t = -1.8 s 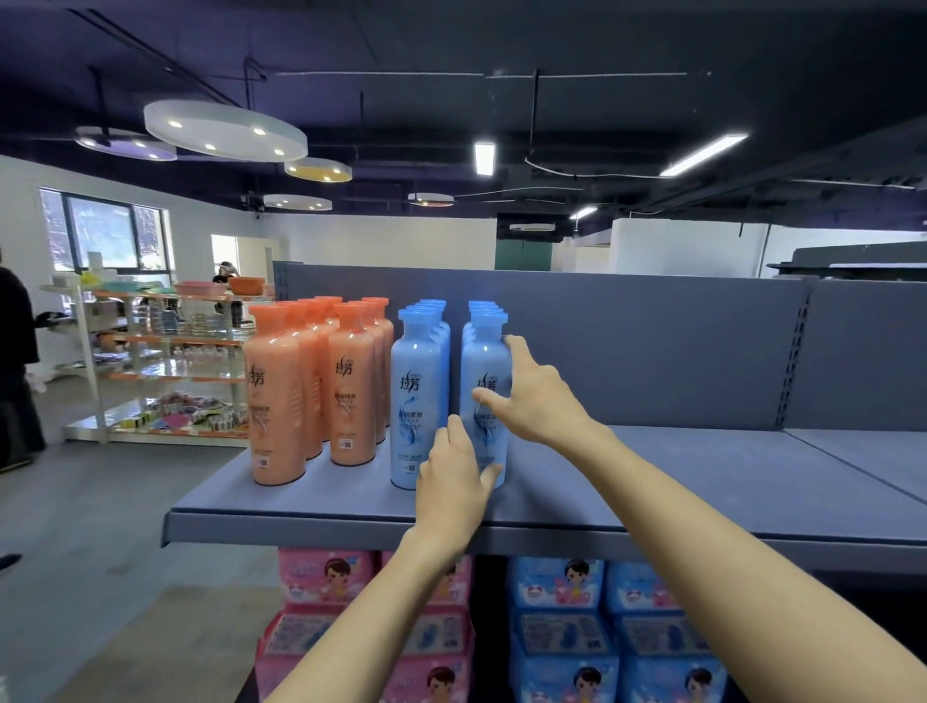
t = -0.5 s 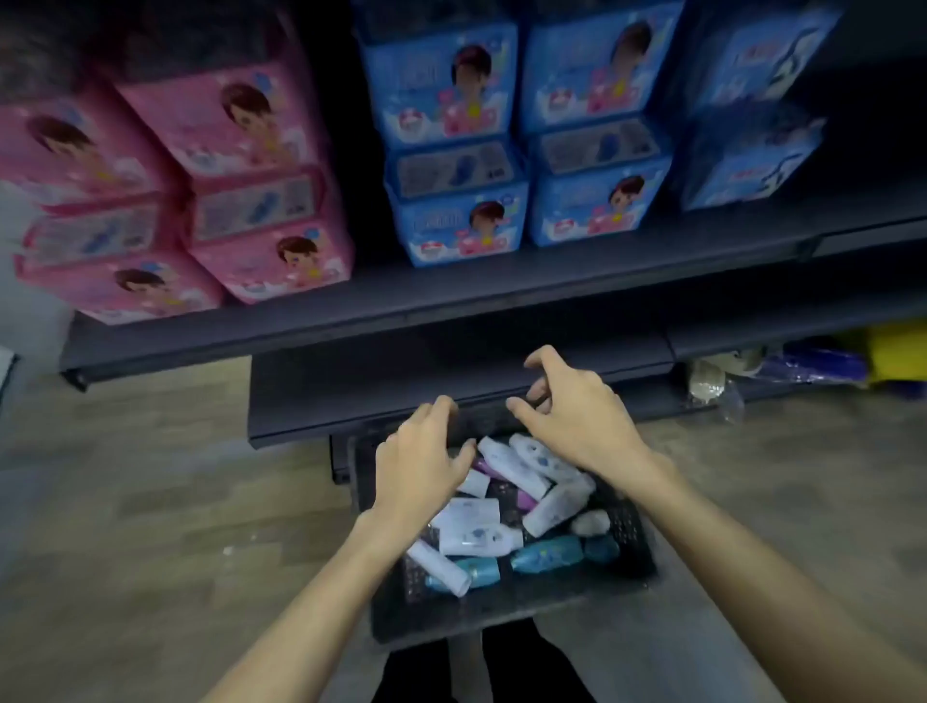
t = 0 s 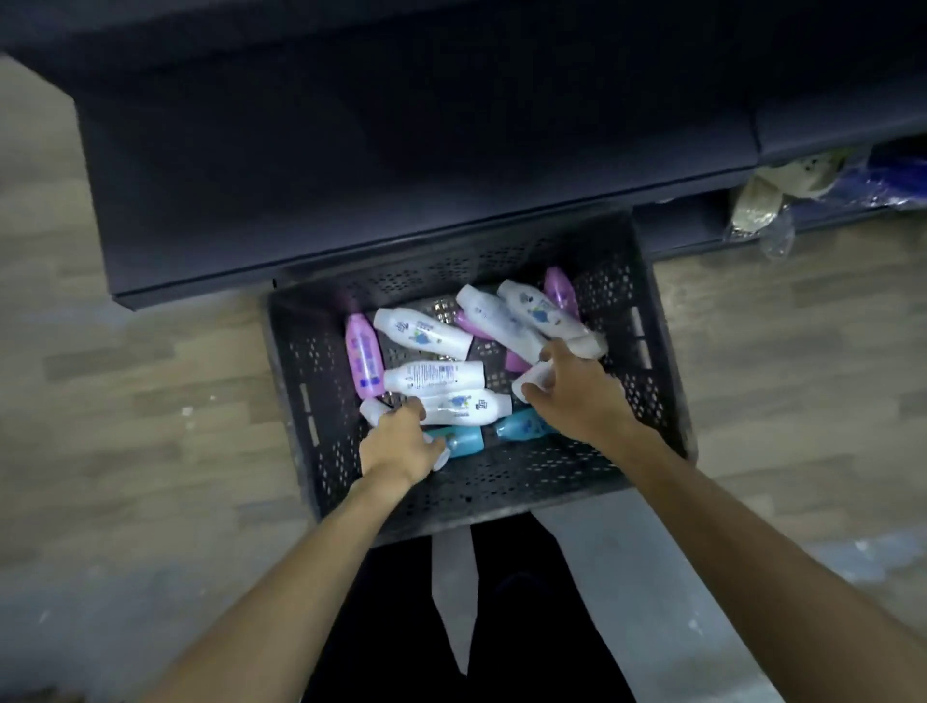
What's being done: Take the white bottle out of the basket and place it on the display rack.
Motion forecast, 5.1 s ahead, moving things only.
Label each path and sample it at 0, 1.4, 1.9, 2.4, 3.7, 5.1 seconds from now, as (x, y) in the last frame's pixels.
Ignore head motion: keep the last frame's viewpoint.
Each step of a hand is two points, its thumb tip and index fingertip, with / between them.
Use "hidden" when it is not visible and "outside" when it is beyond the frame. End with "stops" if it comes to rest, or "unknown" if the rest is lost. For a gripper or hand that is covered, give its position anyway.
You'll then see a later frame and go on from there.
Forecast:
white shampoo bottle: (423, 332) (429, 329) (429, 332) (429, 336) (429, 386) hidden
white shampoo bottle: (500, 322) (492, 316) (495, 325) (495, 325) (497, 363) hidden
left hand: (440, 435)/(424, 418) (445, 335)/(424, 313) unknown
right hand: (525, 383)/(543, 358) (520, 346)/(518, 310) (500, 338)/(515, 308) (486, 345)/(513, 317) (484, 387)/(510, 310) unknown

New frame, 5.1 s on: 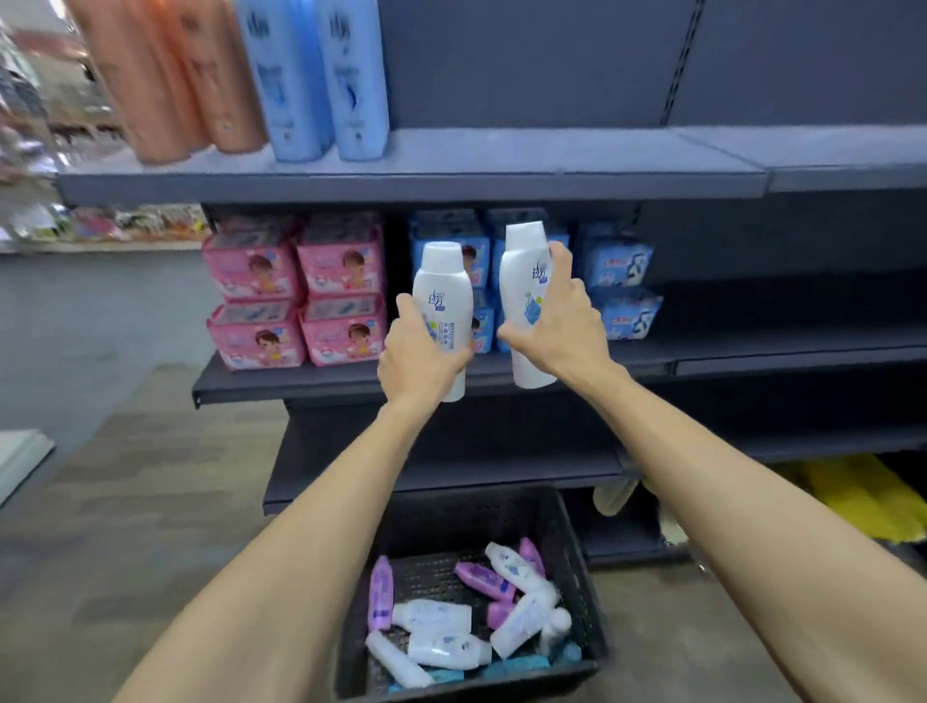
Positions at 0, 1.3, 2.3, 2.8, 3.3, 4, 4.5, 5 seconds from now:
white shampoo bottle: (443, 319) (441, 67) (434, 63) (431, 61) (431, 61) (425, 43) hidden hidden
white shampoo bottle: (527, 304) (522, 70) (494, 69) (488, 69) (489, 70) (449, 67) (430, 63) (429, 65)
left hand: (475, 347)/(425, 321) (472, 100)/(417, 68) (455, 92)/(413, 65) (450, 91)/(407, 63) (453, 93)/(408, 62) (426, 103)/(420, 87) (416, 128)/(408, 103) (416, 125)/(408, 99)
right hand: (503, 327)/(549, 248) (493, 91)/(554, 4) (473, 87)/(511, 27) (469, 85)/(505, 28) (469, 86)/(505, 30) (423, 84)/(462, 48) (411, 84)/(446, 51) (413, 85)/(448, 47)

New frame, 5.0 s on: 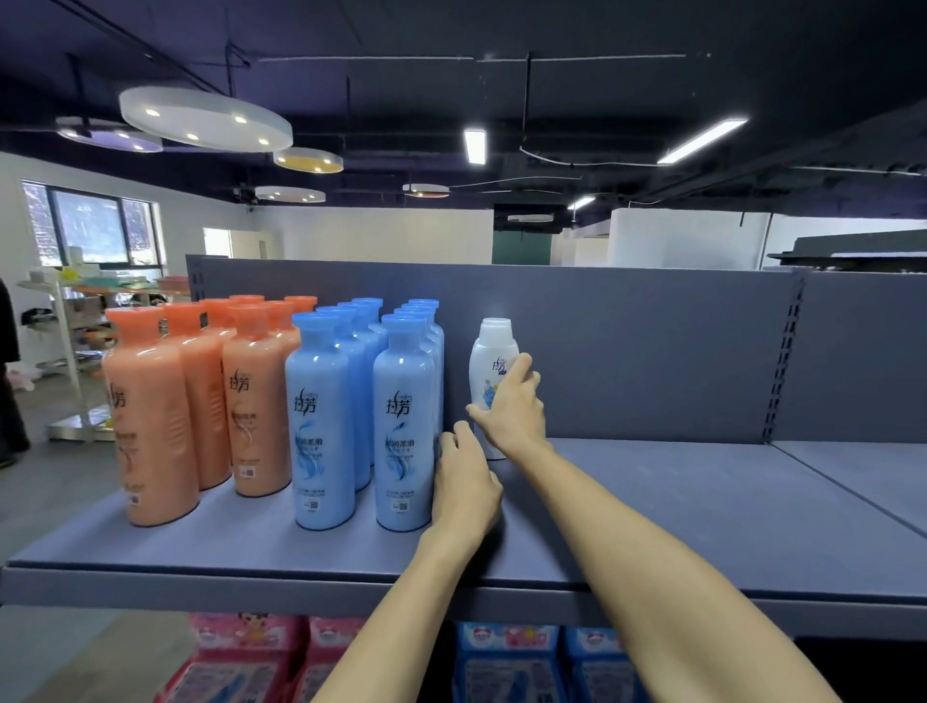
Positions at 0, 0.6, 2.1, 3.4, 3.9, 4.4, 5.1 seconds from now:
left hand: (476, 464)/(469, 432) (485, 492)/(479, 453) outside outside outside outside outside
right hand: (474, 406)/(515, 370) (483, 416)/(532, 381) outside outside outside outside outside

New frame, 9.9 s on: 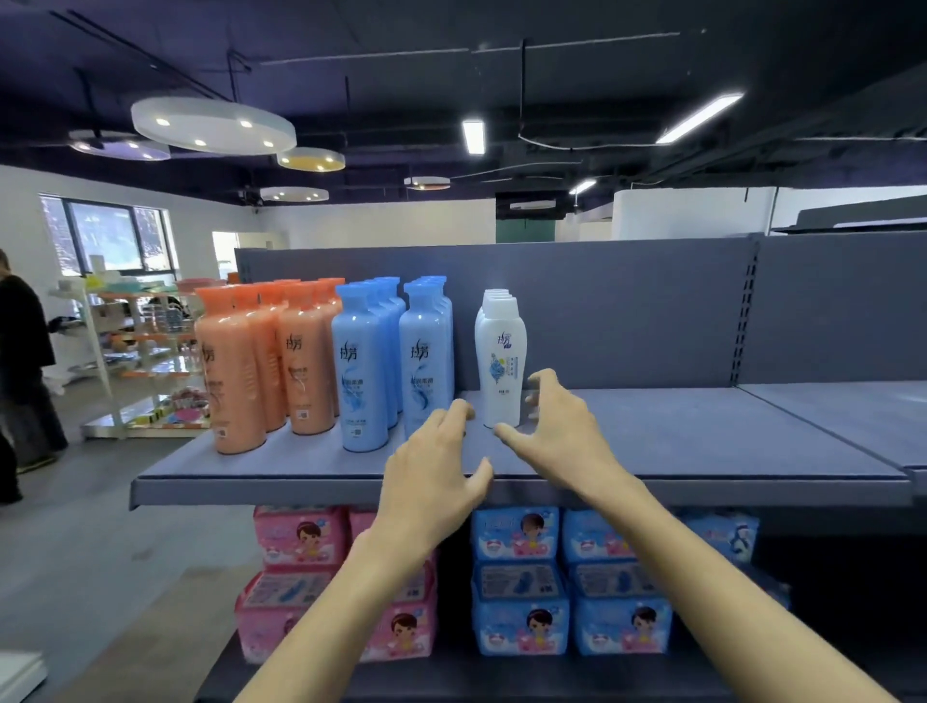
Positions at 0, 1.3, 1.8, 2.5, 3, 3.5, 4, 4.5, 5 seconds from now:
left hand: (492, 454)/(474, 419) outside outside outside outside outside outside outside outside
right hand: (495, 431)/(527, 394) outside outside outside outside outside outside outside outside

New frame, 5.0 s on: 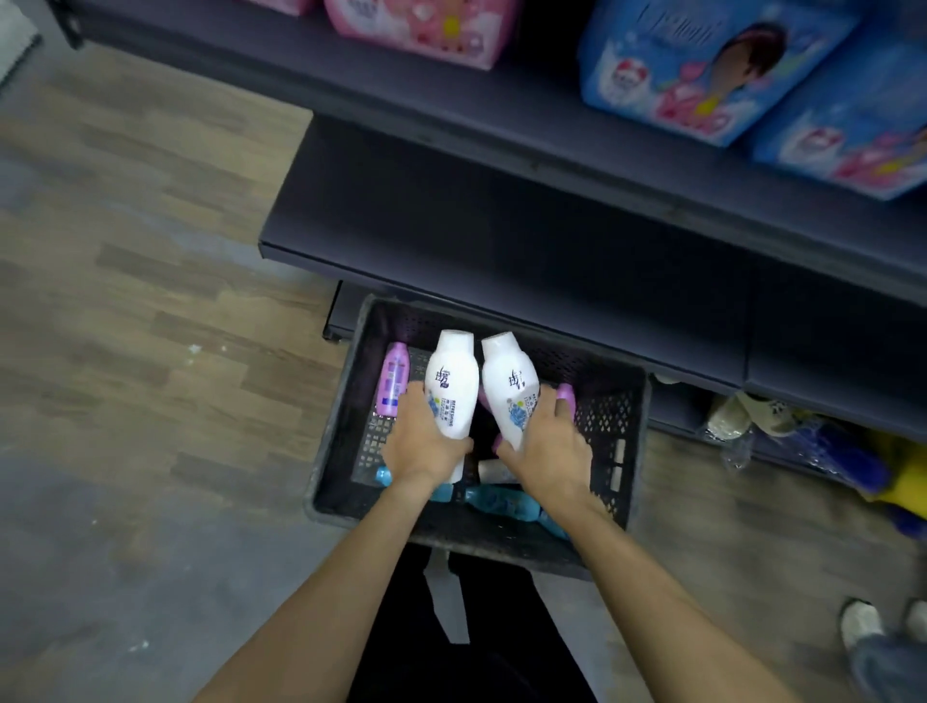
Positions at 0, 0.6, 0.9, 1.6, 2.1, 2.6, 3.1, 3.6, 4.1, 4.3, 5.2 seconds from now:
white shampoo bottle: (450, 400) (486, 134) hidden hidden hidden hidden hidden hidden hidden hidden hidden
white shampoo bottle: (513, 394) (659, 135) hidden hidden hidden hidden hidden hidden hidden hidden hidden
left hand: (477, 442)/(436, 401) (521, 254)/(443, 123) unknown
right hand: (499, 441)/(541, 393) (568, 252)/(723, 113) unknown

